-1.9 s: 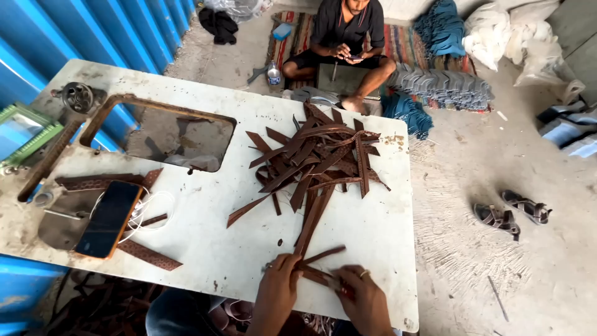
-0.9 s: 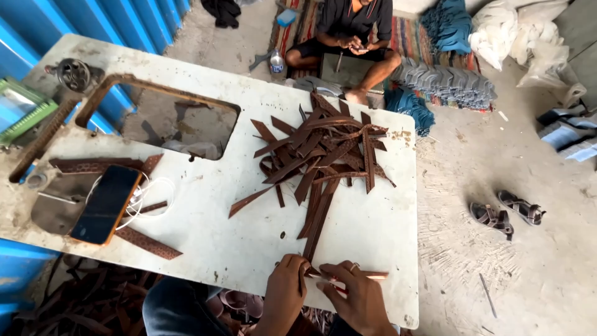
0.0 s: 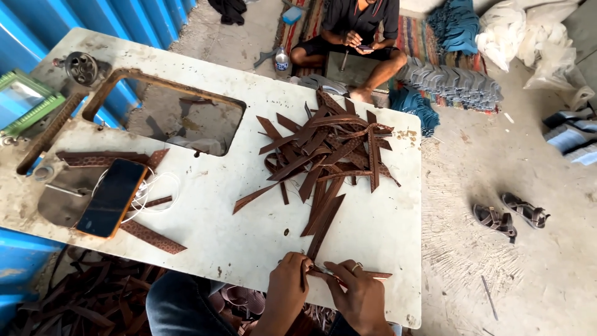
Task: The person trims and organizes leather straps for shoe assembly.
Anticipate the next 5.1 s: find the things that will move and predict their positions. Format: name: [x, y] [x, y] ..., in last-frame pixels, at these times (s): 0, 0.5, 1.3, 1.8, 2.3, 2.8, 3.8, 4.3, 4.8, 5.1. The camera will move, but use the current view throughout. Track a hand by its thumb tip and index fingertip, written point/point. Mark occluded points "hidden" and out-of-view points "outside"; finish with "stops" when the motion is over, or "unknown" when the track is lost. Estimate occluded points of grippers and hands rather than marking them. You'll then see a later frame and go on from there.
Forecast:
left hand: [306, 263]/[304, 265] [307, 265]/[304, 267] [308, 283]/[309, 271] [305, 270]/[305, 270] [308, 272]/[306, 269] [304, 268]/[304, 267] [307, 272]/[305, 272] [301, 266]/[304, 268] stops

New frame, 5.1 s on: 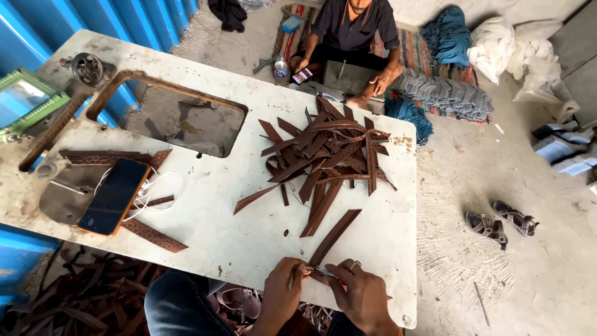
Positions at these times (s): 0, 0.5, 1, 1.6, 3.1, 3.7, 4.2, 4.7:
red-handled thread snips: [326, 273] [325, 273] [318, 270] [321, 274] [319, 277] [319, 275] [313, 273] [313, 277]
left hand: [302, 265]/[303, 268] [302, 267]/[304, 269] [300, 264]/[303, 268] [300, 264]/[303, 267] [298, 271]/[297, 272] [294, 269]/[292, 270] [290, 267]/[289, 269] [290, 266]/[289, 272]
right hand: [330, 279]/[326, 265] [330, 278]/[325, 266] [325, 275]/[324, 267] [324, 278]/[323, 270] [322, 282]/[322, 270] [321, 281]/[321, 270] [312, 277]/[314, 271] [314, 281]/[312, 273]

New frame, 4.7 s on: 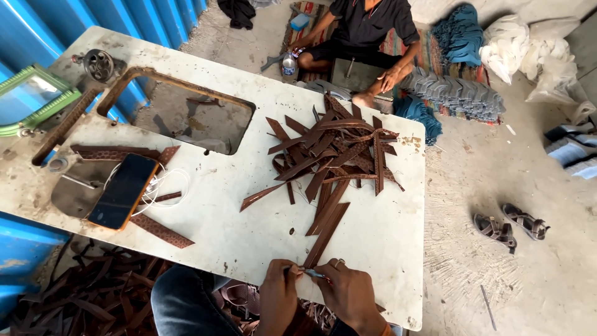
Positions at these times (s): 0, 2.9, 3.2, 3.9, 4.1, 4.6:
red-handled thread snips: [317, 275] [361, 233] [359, 297] [358, 259] [356, 273] [347, 281]
right hand: [318, 280]/[316, 271] [361, 236]/[358, 221] [354, 297]/[357, 277] [350, 257]/[357, 260] [346, 269]/[347, 268] [352, 286]/[352, 271]

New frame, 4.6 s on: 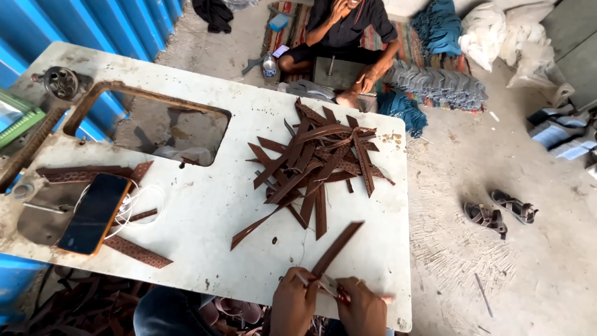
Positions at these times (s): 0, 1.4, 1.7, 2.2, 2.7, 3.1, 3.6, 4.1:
red-handled thread snips: [334, 292] [325, 292] [326, 292] [323, 288] stops
left hand: [316, 282]/[313, 283] [307, 291]/[307, 285] [305, 280]/[303, 283] [307, 279]/[302, 282] [307, 282]/[303, 284] [306, 279]/[303, 283] [308, 286]/[306, 285] [303, 286]/[303, 283]
right hand: [339, 297]/[339, 282] [329, 297]/[326, 286] [327, 293]/[327, 284] [329, 292]/[329, 281] [328, 292]/[324, 278] [328, 291]/[326, 280] [328, 290]/[326, 277] [329, 295]/[329, 284]

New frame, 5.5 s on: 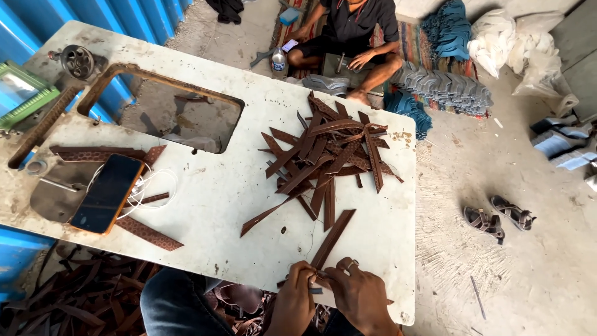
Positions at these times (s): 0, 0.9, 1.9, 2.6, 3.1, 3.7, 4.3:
red-handled thread snips: [323, 275] [322, 277] [317, 277] [308, 229] [302, 199] [347, 293] [357, 283]
brown leather sandal strap: [279, 205] [279, 205] [279, 205] [279, 205] [285, 206] [316, 285] [313, 259]
left hand: [310, 283]/[310, 276] [299, 266]/[299, 270] [297, 282]/[298, 272] unknown
right hand: [329, 280]/[326, 271] [328, 283]/[324, 273] [322, 281]/[321, 271] [282, 305]/[282, 290] [311, 207]/[311, 190] [330, 294]/[326, 288] [350, 278]/[352, 268]

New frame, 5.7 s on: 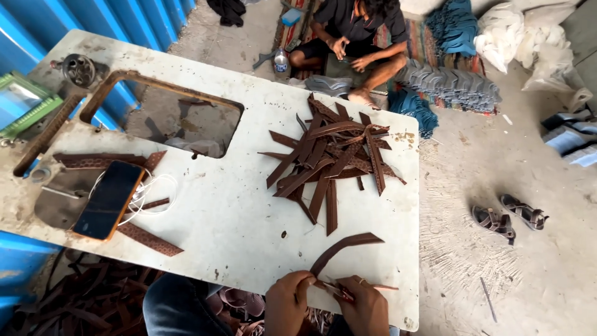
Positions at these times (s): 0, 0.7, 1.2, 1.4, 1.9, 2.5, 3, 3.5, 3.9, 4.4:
red-handled thread snips: [337, 291] [335, 282] [325, 278] stops
right hand: [338, 292]/[340, 280] [335, 288]/[334, 270] [333, 281]/[329, 273] [337, 287]/[333, 275] [334, 285]/[330, 273] stops

